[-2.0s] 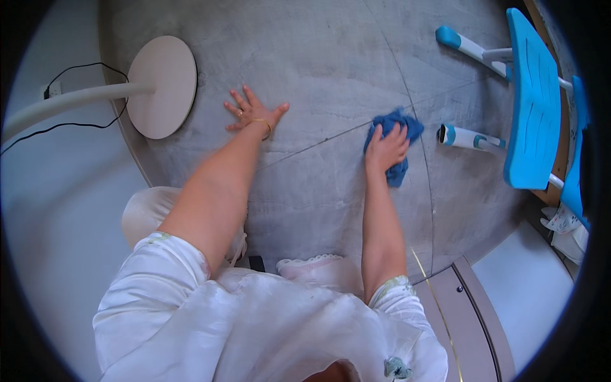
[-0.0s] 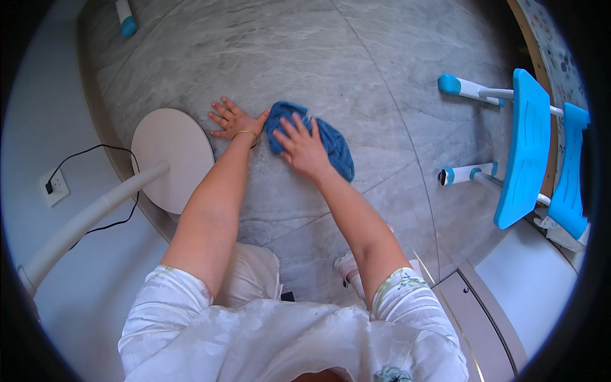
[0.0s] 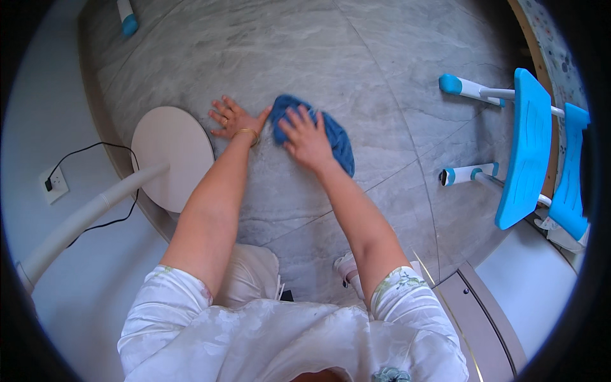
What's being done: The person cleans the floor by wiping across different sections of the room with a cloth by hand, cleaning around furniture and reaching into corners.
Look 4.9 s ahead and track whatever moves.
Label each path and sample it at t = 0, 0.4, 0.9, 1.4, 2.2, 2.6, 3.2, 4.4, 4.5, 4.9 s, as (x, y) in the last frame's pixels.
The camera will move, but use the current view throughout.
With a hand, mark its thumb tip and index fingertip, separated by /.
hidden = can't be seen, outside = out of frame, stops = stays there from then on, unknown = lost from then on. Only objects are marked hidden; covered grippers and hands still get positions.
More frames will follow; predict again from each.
blue cleaning cloth: (315, 132) (374, 158) (347, 85) (247, 56) (305, 80) (397, 114) (304, 114) (301, 177) (288, 188) (390, 163)
left hand: (270, 108)/(223, 96) (242, 89)/(219, 78) (223, 77)/(197, 77) (229, 85)/(203, 81) (225, 79)/(199, 76) (225, 74)/(200, 74) (220, 77)/(194, 76) stops
right hand: (287, 142)/(281, 118) (338, 162)/(349, 146) (331, 78)/(343, 58) (221, 67)/(210, 55) (274, 85)/(283, 73) (399, 120)/(410, 122) (295, 144)/(305, 137) (283, 208)/(287, 188) (281, 210)/(280, 193) (366, 168)/(381, 161)

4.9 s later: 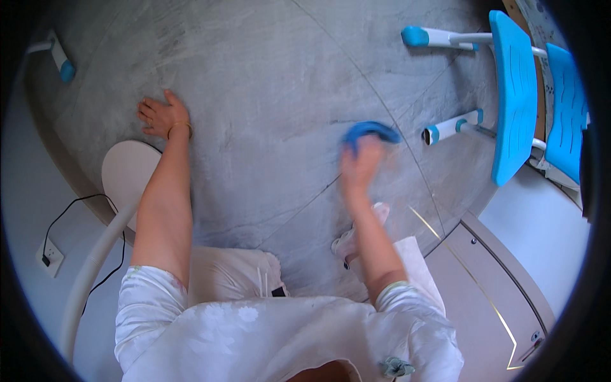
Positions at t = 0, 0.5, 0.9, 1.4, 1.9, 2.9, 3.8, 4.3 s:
blue cleaning cloth: (368, 136) (368, 58) (236, 90) (212, 73) (295, 19) (302, 154) (338, 122) (79, 207)
left hand: (167, 89)/(143, 98) (175, 89)/(150, 96) (176, 92)/(151, 99) (178, 93)/(153, 100) (178, 94)/(153, 100) (175, 88)/(151, 93) (317, 114)/(309, 78) (53, 210)/(57, 199)
right hand: (344, 146)/(358, 136) (342, 66)/(360, 54) (237, 114)/(225, 94) (202, 104)/(197, 88) (269, 31)/(281, 17) (289, 190)/(288, 165) (408, 30)/(393, 13) unknown

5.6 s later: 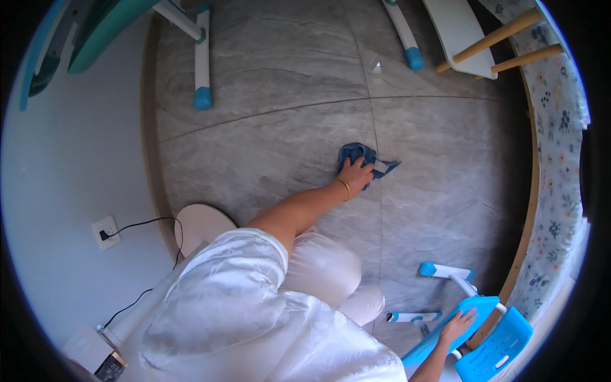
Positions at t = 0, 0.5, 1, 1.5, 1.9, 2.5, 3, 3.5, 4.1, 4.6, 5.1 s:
blue cleaning cloth: (363, 160) (224, 107) (295, 67) (238, 69) (365, 93) (250, 63) (244, 63) (362, 140) (404, 160) (321, 92) (389, 171)
left hand: (361, 184)/(365, 177) (244, 105)/(217, 97) (306, 79)/(303, 61) (252, 64)/(225, 70) (374, 117)/(380, 91) (264, 65)/(247, 55) (258, 63)/(242, 54) (363, 164)/(376, 135) (406, 183)/(421, 161) (333, 112)/(321, 84) (355, 141)/(344, 104)
right hand: (459, 307)/(474, 304) (376, 195)/(403, 175) unknown

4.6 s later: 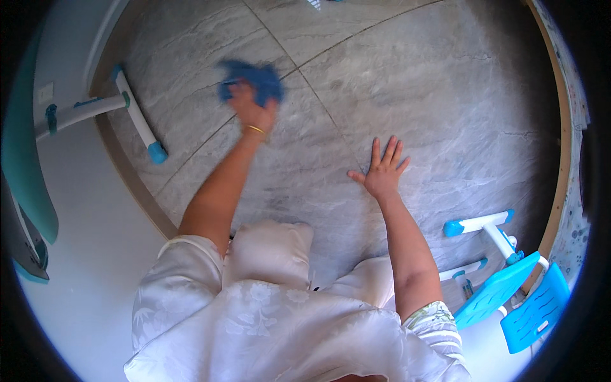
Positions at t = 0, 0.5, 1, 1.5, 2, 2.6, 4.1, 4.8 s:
blue cleaning cloth: (252, 82) (367, 133) (339, 116) (433, 167) (447, 183) (400, 113) (410, 66) (423, 44)
left hand: (273, 97)/(244, 77) (309, 119)/(277, 86) (297, 116)/(257, 87) (291, 116)/(252, 88) (294, 115)/(255, 85) (290, 119)/(253, 87) (352, 37)/(333, 19) unknown

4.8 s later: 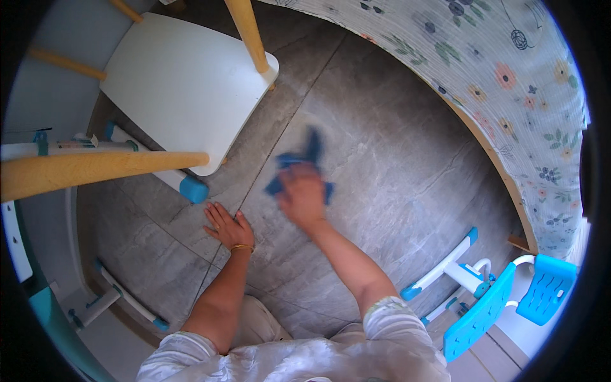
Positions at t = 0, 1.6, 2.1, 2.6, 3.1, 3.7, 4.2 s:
blue cleaning cloth: (302, 170) (315, 111) (349, 112) (242, 113) (293, 101) (346, 81) hidden
right hand: (286, 192)/(285, 172) (302, 132)/(299, 109) (348, 112)/(354, 100) (245, 124)/(242, 112) (282, 119)/(277, 103) (334, 92)/(337, 80) (428, 111)/(439, 104)

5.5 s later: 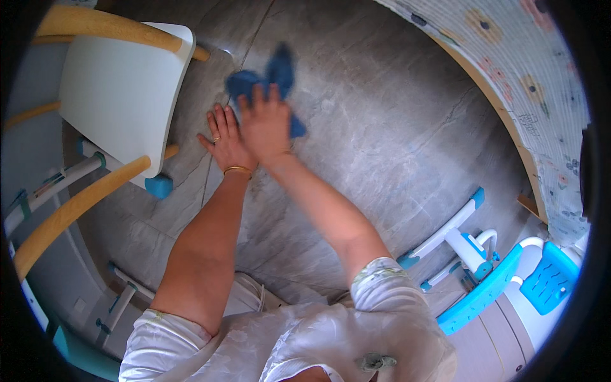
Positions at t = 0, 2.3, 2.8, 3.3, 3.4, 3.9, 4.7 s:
blue cleaning cloth: (266, 91) (381, 221) (297, 186) (388, 168) (307, 209) (404, 213) hidden
left hand: (251, 124)/(227, 104) (244, 118)/(218, 99) (244, 120)/(219, 103) (241, 119)/(216, 101) (245, 117)/(219, 99) (245, 110)/(221, 90) (307, 259)/(281, 222)
right hand: (258, 110)/(257, 92) (373, 237)/(378, 223) (289, 202)/(283, 187) (375, 183)/(379, 171) (304, 229)/(301, 217) (363, 222)/(388, 200) unknown

